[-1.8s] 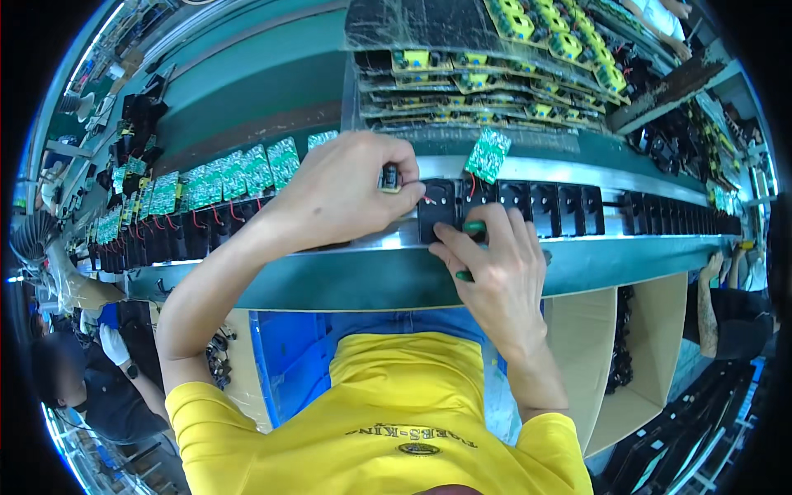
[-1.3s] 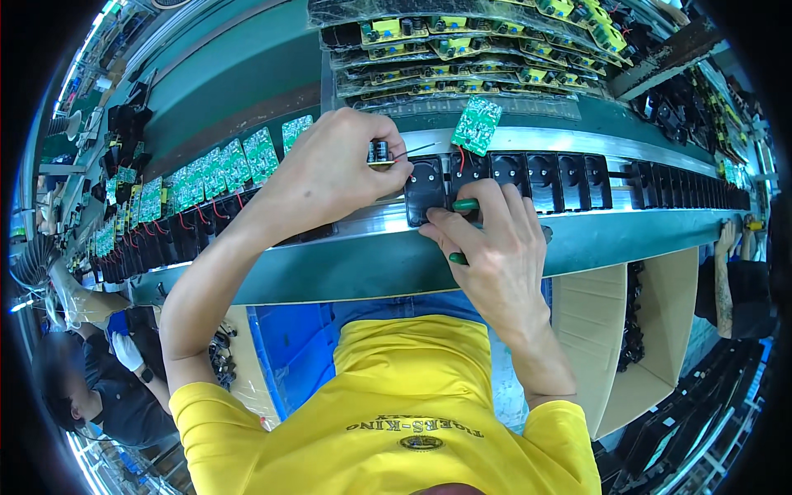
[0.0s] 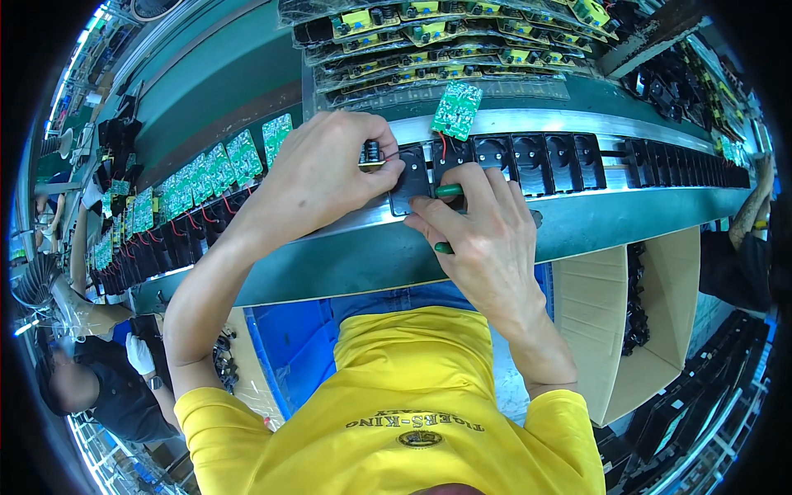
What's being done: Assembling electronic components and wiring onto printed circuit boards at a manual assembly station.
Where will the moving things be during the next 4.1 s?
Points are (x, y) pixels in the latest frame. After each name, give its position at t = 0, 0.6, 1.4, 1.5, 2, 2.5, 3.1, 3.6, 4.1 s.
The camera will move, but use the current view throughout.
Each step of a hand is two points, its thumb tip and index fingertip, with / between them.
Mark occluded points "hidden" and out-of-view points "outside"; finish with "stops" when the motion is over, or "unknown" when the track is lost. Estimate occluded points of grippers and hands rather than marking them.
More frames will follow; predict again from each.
green-handled cutting pliers: (447, 215) (441, 137) (484, 147) (481, 207) (463, 218) (461, 217) (464, 215) (483, 230) (460, 137)
green and yellow circuit board: (370, 156) (350, 172) (361, 168) (363, 167) (371, 164) (387, 167) hidden hidden hidden
left hand: (378, 166)/(370, 157) (364, 170)/(380, 165) (382, 170)/(386, 164) (387, 166)/(390, 156) (394, 159)/(396, 158) (406, 161)/(399, 164) (416, 163)/(412, 160) (413, 162)/(407, 157) (408, 170)/(403, 164)
right hand: (416, 222)/(419, 195) (502, 62)/(430, 68) (438, 129)/(433, 60) (431, 206)/(423, 158) (436, 214)/(433, 200) (436, 214)/(433, 200) (437, 213)/(438, 201) (414, 237)/(414, 182) (508, 71)/(454, 73)

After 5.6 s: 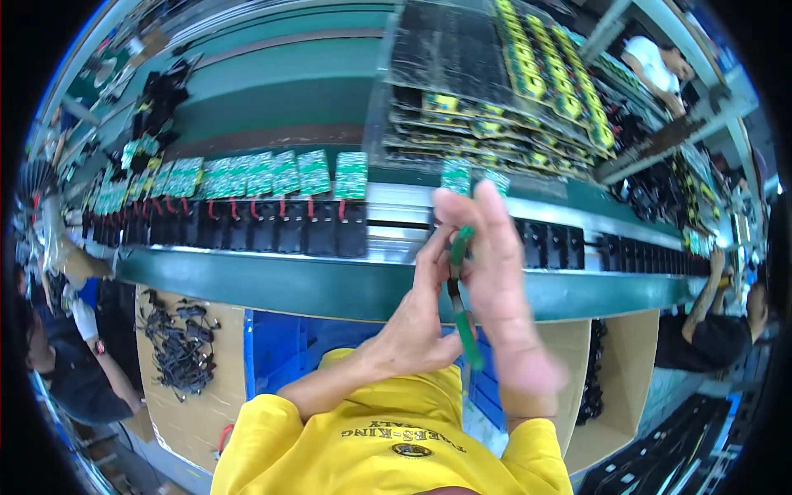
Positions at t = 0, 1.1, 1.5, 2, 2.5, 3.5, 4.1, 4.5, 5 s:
green-handled cutting pliers: (459, 295) (441, 278) (432, 285) (426, 289) (412, 314) (326, 305) (298, 298) (288, 287) (454, 318)
green and yellow circuit board: (457, 177) (355, 172) (330, 170) (334, 175) (347, 169) (220, 179) (257, 175) (257, 175) hidden
black plastic housing: hidden (350, 231) (328, 224) (320, 230) (318, 231) (209, 236) (254, 228) (254, 228) hidden
green and yellow circuit board: (496, 184) (393, 174) (367, 173) (366, 179) (377, 175) (235, 178) (277, 175) stops
black plastic housing: hidden (390, 226) (365, 226) (359, 231) (359, 233) (237, 237) (285, 229) (285, 229) hidden
row of housings with wired boards: (229, 200) (229, 200) (229, 200) (229, 200) (229, 200) (145, 212) (170, 200) stops
left hand: (471, 316)/(466, 233) (432, 273)/(420, 246) (435, 276)/(418, 245) (434, 284)/(418, 252) (432, 308)/(417, 278) (331, 285)/(309, 265) (302, 272)/(291, 255) (291, 268)/(283, 252) (431, 318)/(428, 278)
right hand: (492, 282)/(486, 174) (366, 184)/(365, 139) (340, 199)/(342, 144) (343, 205)/(343, 147) (347, 196)/(353, 147) (221, 182)/(230, 135) (325, 240)/(324, 222) (308, 256)/(305, 221) (434, 341)/(488, 266)

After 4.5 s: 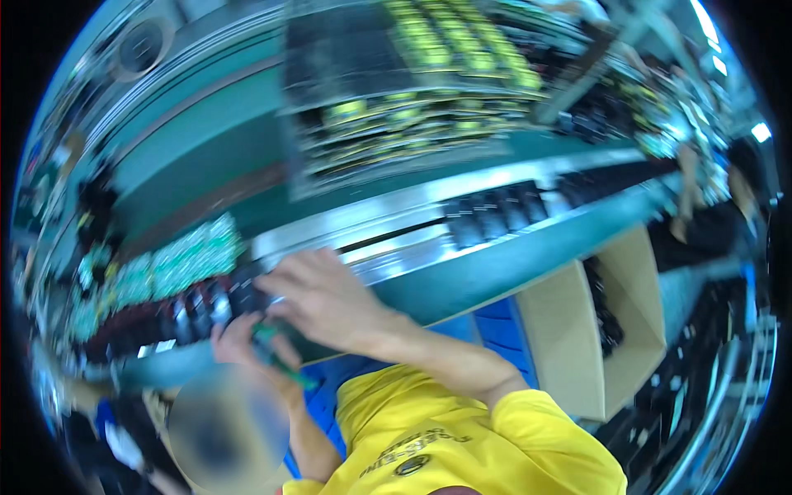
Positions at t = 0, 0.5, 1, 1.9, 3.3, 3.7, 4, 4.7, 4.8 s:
green-handled cutting pliers: (272, 349) (440, 321) (621, 203) (635, 160) (474, 213) (487, 226) (487, 261) (430, 272) (431, 272)
green and yellow circuit board: hidden hidden hidden hidden (391, 197) (369, 278) (334, 234) (329, 227) (332, 226)
black plastic housing: (463, 223) (463, 223) (463, 223) (463, 223) (463, 223) (463, 223) (463, 223) (380, 248) (381, 248)
row of empty black housings: (614, 179) (614, 179) (614, 179) (586, 181) (571, 187) stops
left hand: (269, 330)/(254, 317) (418, 327)/(400, 291) (231, 282)/(241, 235) (312, 129)/(316, 90) (405, 226)/(434, 166) (387, 238)/(367, 244) (370, 238)/(359, 239) (347, 236)/(339, 236) (349, 236)/(342, 236)
right hand: (278, 312)/(261, 281) (428, 352)/(451, 262) (616, 189)/(613, 188) (630, 160)/(630, 155) (433, 219)/(436, 208) (420, 255)/(429, 244) (430, 275)/(436, 242) (402, 272)/(404, 255) (402, 272)/(403, 256)

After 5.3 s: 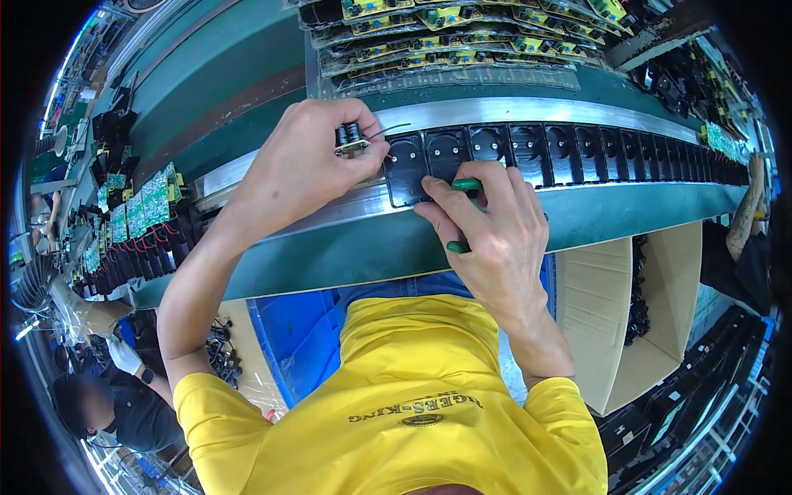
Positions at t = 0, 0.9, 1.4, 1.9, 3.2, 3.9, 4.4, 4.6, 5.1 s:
green-handled cutting pliers: (463, 210) (457, 131) (446, 130) (532, 142) (481, 234) (435, 117) (462, 137) (460, 204) (647, 178)
green and yellow circuit board: (351, 139) (364, 158) hidden hidden (383, 137) hidden hidden hidden (372, 96)
black plastic housing: (407, 170) (412, 177) (412, 177) (412, 177) (412, 177) (412, 177) (412, 177) (403, 176) (380, 188)
left hand: (372, 152)/(363, 148) (367, 160)/(381, 153) (383, 157)/(392, 152) (378, 158)/(386, 148) (401, 153)/(396, 153) (398, 161)/(396, 156) (396, 167)/(391, 158) (384, 154)/(387, 134) (369, 159)/(395, 129)
right hand: (428, 203)/(431, 185) (551, 58)/(457, 57) (493, 49)/(453, 77) (472, 130)/(473, 66) (427, 209)/(439, 147) (478, 38)/(419, 55) (464, 80)/(422, 65) (434, 201)/(429, 178) (622, 157)/(632, 144)

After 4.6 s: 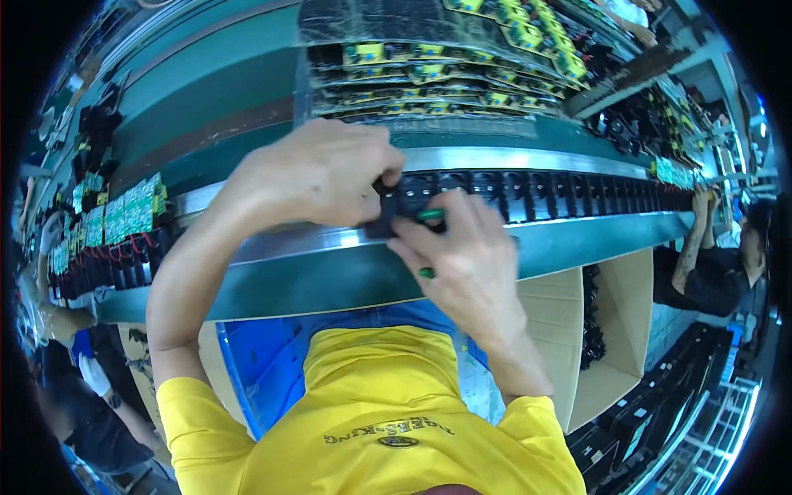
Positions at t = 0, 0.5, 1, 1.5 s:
green-handled cutting pliers: (429, 238) (596, 213) (607, 204) (596, 222)
green and yellow circuit board: hidden (359, 136) (173, 188) hidden
black plastic housing: (381, 210) (358, 221) (183, 248) (192, 247)
left hand: (364, 190)/(368, 173) (350, 193)/(376, 169) (186, 219)/(195, 198) outside
right hand: (407, 235)/(404, 214) (574, 196)/(583, 185) (592, 190)/(601, 200) (569, 204)/(576, 198)

